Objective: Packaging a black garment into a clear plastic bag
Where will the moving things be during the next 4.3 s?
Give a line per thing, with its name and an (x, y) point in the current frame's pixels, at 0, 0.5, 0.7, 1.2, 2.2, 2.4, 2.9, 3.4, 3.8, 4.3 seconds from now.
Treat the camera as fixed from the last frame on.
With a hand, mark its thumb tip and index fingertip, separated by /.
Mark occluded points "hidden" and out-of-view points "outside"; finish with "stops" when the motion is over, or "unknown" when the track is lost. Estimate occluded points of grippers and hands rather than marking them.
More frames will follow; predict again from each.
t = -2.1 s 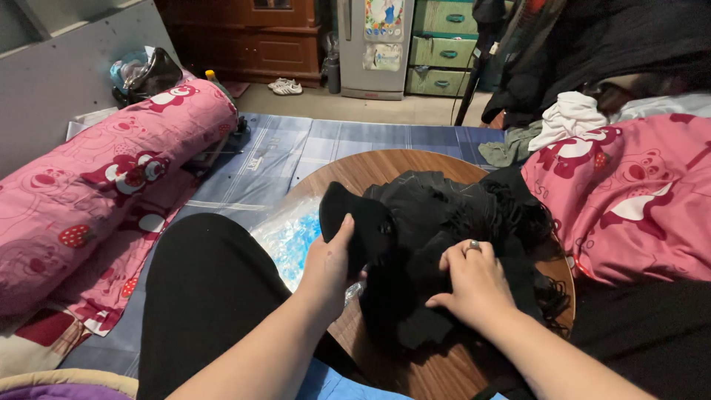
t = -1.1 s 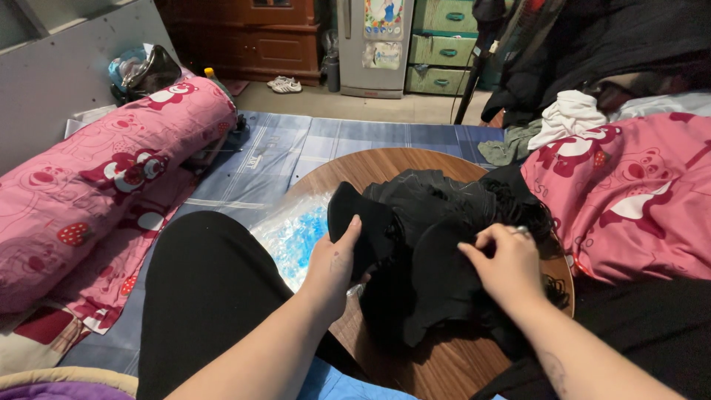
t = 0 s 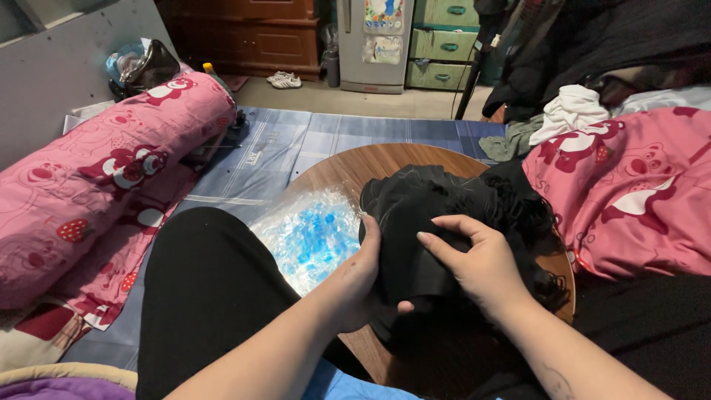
stack of black fabric pieces: (398, 258) (410, 255) (411, 254) (407, 256) (369, 228) (371, 229) (373, 231) (375, 234) (391, 245) (405, 254)
black fabric piece: hidden hidden hidden hidden (451, 268) (451, 268) (453, 264) (473, 210) (421, 243) (417, 248)
left hand: (369, 212)/(425, 240) (414, 243)/(416, 261) (414, 245)/(415, 263) (409, 238)/(412, 261) (368, 211)/(372, 243) (372, 212)/(373, 244) (372, 212)/(375, 243) (377, 214)/(380, 241) (393, 223)/(413, 253) (365, 213)/(418, 234)
right hand: (422, 239)/(429, 225) (420, 242)/(427, 232) (432, 232)/(434, 214) (421, 250)/(423, 226) (450, 269)/(474, 240) (451, 271)/(477, 240) (459, 253)/(472, 242) (488, 200)/(501, 196) (428, 238)/(435, 227) (424, 245)/(431, 232)

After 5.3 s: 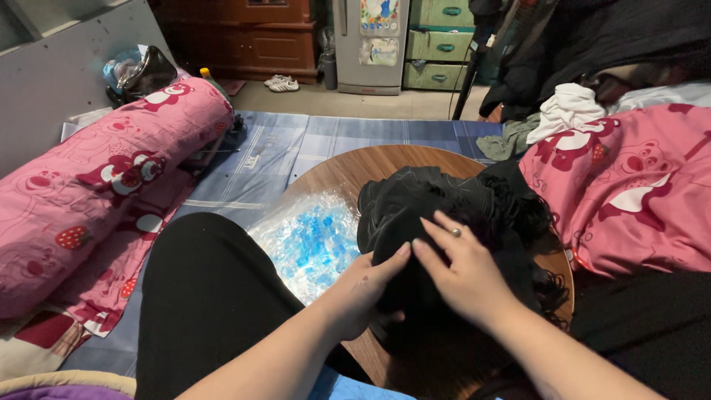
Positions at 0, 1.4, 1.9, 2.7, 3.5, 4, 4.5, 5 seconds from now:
stack of black fabric pieces: (409, 262) (423, 271) (432, 260) stops
left hand: (411, 245)/(412, 265) (427, 259)/(415, 276) (358, 240)/(345, 238) (331, 290)/(322, 278) (330, 271)/(325, 273) (343, 288)/(337, 277) (330, 279)/(331, 266) (332, 276)/(329, 259)
right hand: (418, 246)/(422, 222) (413, 263)/(412, 244) (438, 235)/(440, 234) (435, 241)/(436, 243) (439, 245)/(440, 246) (444, 245)/(441, 246) (444, 245)/(440, 248) (441, 248)/(437, 250)

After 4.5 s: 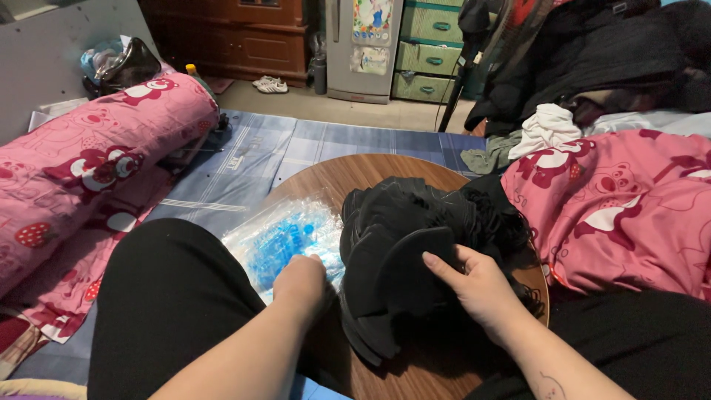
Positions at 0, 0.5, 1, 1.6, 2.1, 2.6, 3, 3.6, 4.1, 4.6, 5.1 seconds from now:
stack of black fabric pieces: (418, 272) (414, 273) (412, 275) (415, 273) (415, 279) (425, 280) (427, 268) (408, 277) (399, 288) (400, 299) (401, 298)
clear plastic bag: (284, 244) (284, 244) (283, 244) (287, 252) (377, 235) (390, 238) (390, 227) (352, 229) (316, 230) (382, 230) (383, 224)
left hand: (311, 287)/(311, 274) (312, 284)/(310, 266) (315, 288)/(309, 263) (300, 268)/(300, 273) (393, 284)/(390, 267) (389, 287)/(387, 287) (379, 232)/(403, 288) (323, 209)/(349, 205) (348, 219)/(352, 226) (380, 250)/(388, 260) (384, 255)/(397, 245)
right hand: (427, 257)/(423, 260) (424, 260)/(420, 262) (422, 261)/(420, 266) (416, 257)/(418, 261) (432, 254)/(413, 254) (434, 244)/(416, 256) (442, 235)/(420, 237) (422, 256)/(411, 261) (403, 275)/(398, 261) (395, 301)/(385, 254) (397, 291)/(396, 247)

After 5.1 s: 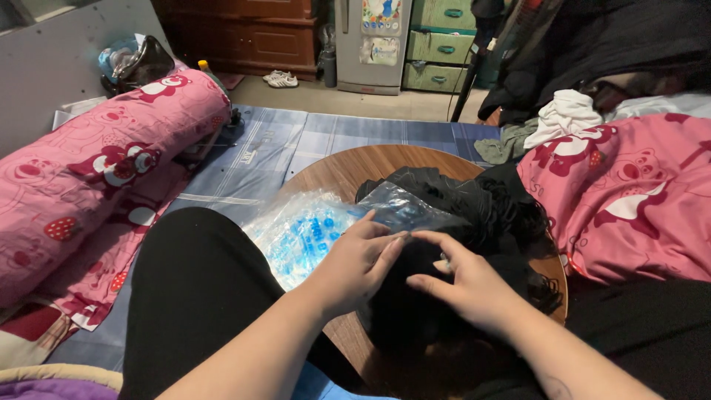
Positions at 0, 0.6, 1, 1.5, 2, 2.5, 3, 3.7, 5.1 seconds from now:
stack of black fabric pieces: (417, 287) (422, 294) (432, 286) (432, 290) (437, 283) (439, 271) (435, 251) (424, 233) (422, 273)
clear plastic bag: (398, 213) (398, 210) (396, 212) (398, 217) (405, 215) (414, 213) (422, 208) (432, 230) (446, 276)
left hand: (399, 244)/(412, 234) (406, 250)/(419, 234) (402, 243)/(422, 234) (407, 243)/(426, 229) (426, 260)/(443, 250) (430, 261)/(446, 242) (440, 259)/(458, 238) (504, 320)/(524, 298) (399, 244)/(394, 261)
right hand: (413, 280)/(411, 236) (420, 274)/(409, 249) (436, 259)/(416, 258) (428, 264)/(405, 258) (442, 244)/(435, 233) (448, 232)/(442, 226) (443, 232)/(435, 226) (451, 222)/(461, 257) (415, 256)/(417, 255)

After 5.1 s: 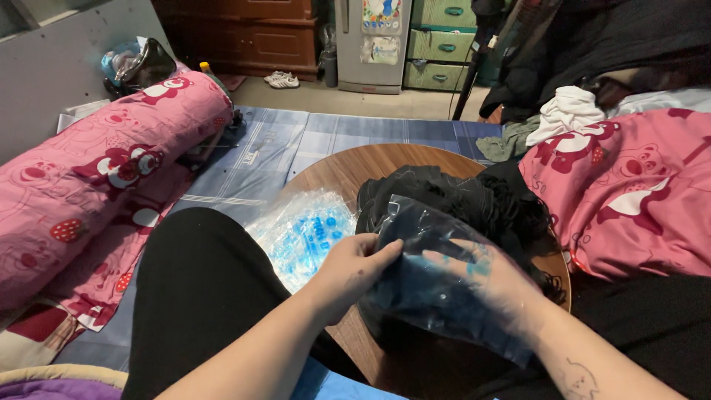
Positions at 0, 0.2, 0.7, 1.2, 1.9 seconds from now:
stack of black fabric pieces: (422, 272) (421, 267) (394, 210) (440, 235) (424, 270)
clear plastic bag: (447, 276) (446, 271) (408, 206) (442, 231) (424, 262)
left hand: (399, 243)/(395, 261) (411, 238)/(408, 253) (358, 203)/(372, 207) (411, 245)/(411, 241) (412, 251)/(398, 266)
right hand: (415, 256)/(417, 255) (406, 258)/(413, 258) (452, 243)/(446, 239) (463, 221)/(448, 218) (447, 231)/(438, 246)

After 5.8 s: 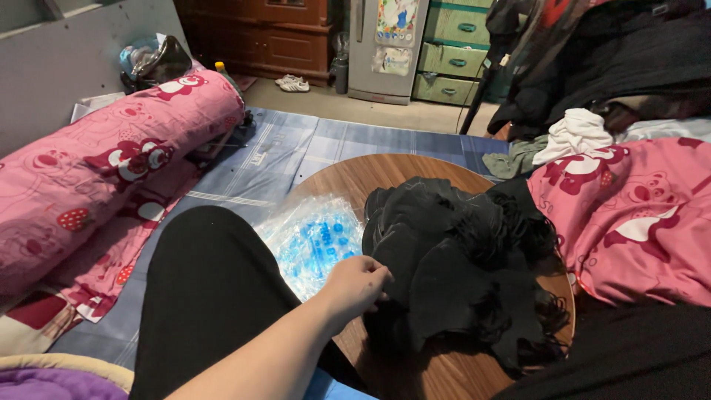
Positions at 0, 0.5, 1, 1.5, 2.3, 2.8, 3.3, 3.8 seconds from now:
black fabric piece: (450, 289) (450, 289) (450, 289) (450, 289) (420, 271) (420, 275) (395, 253) (382, 249)
left hand: (385, 272)/(388, 280) (386, 272)/(389, 281) (382, 274)/(388, 283) (380, 272)/(383, 280) (382, 247)/(391, 269) (411, 255)/(426, 273) (381, 229)/(390, 244) (369, 225)/(380, 239)

